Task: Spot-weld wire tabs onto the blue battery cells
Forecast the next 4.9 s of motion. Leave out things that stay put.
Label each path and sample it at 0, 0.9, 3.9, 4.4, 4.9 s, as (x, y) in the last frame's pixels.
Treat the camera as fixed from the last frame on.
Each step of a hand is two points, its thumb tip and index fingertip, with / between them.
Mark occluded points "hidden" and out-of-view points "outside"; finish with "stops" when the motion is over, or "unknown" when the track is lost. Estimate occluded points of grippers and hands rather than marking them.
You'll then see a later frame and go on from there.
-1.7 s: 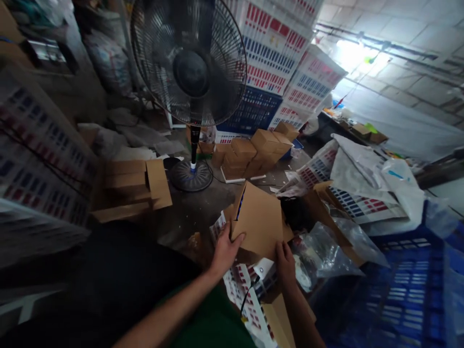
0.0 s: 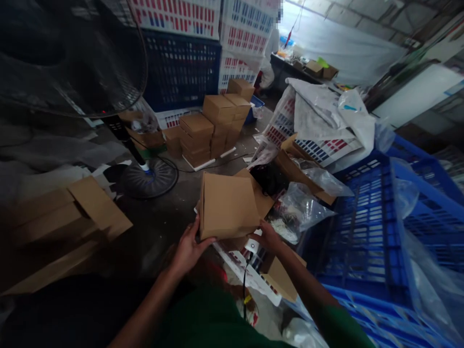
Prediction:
right hand: (248, 234)/(249, 226) (251, 222)/(252, 224) unknown

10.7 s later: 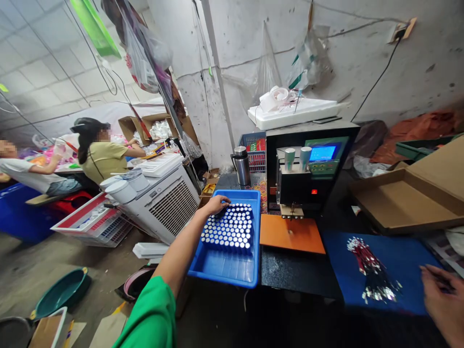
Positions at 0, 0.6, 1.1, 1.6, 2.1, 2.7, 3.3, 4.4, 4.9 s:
blue plastic tray: (229, 238) (226, 238) (223, 239) (223, 239) (223, 239) (223, 239) (223, 229) (232, 226) (236, 226)
batch of blue battery cells: (228, 227) (228, 227) (228, 227) (228, 227) (229, 224) (233, 218) (229, 216) (234, 217) (238, 216)
left hand: (230, 203)/(231, 203) (218, 196)/(220, 196) (162, 233)/(165, 230) (179, 243)/(180, 232) (226, 244)/(227, 222) (231, 225)/(233, 208) (217, 228)/(220, 214) (241, 254)/(231, 266) (240, 254)/(232, 267)

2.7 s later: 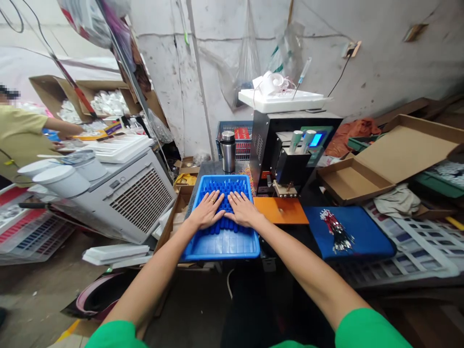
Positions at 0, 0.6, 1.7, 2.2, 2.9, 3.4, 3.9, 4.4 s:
blue plastic tray: (223, 218) (221, 214) (229, 209) (231, 209) (223, 205) (222, 206) (222, 206) (232, 209)
batch of blue battery cells: (224, 205) (226, 201) (234, 202) (237, 201) (231, 197) (229, 197) stops
wire lead with metal tabs: hidden hidden hidden hidden hidden hidden (331, 209) (358, 198)
left hand: (224, 210)/(224, 194) (217, 212)/(218, 199) (242, 234)/(233, 247) (241, 235)/(234, 248) (237, 231)/(229, 242) (236, 236)/(231, 243) (237, 238)/(233, 244) (258, 235)/(258, 228)
right hand: (223, 212)/(228, 196) (251, 216)/(248, 203) (330, 301)/(319, 296) (327, 301)/(317, 296) (350, 272)/(340, 272) (331, 211)/(328, 211) (333, 206)/(331, 209) (360, 193)/(358, 200)

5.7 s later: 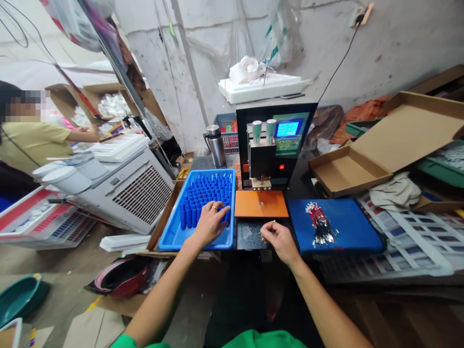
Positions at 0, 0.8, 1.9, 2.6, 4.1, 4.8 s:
wire lead with metal tabs: (271, 225) (275, 231) (286, 207) (266, 189) stops
left hand: (225, 221)/(231, 209) (226, 222)/(231, 212) (264, 196)/(262, 195) stops
right hand: (260, 229)/(263, 234) (266, 234)/(267, 238) (282, 206)/(281, 209) (266, 187)/(264, 189) (264, 187)/(263, 189) (268, 192)/(269, 197)

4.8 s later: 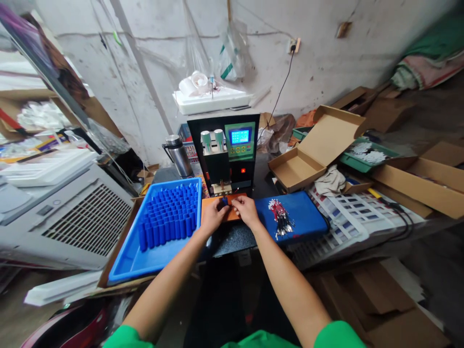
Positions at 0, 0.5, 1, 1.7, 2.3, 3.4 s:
left hand: (229, 206)/(229, 201) (227, 219)/(227, 220) (225, 211)/(227, 214) (228, 213)/(231, 202) (229, 204)/(229, 204) (228, 204)/(228, 204)
right hand: (232, 200)/(234, 204) (233, 198)/(236, 203) (227, 209)/(228, 210) (239, 197)/(240, 201) (235, 197)/(237, 200) (226, 196)/(227, 201)

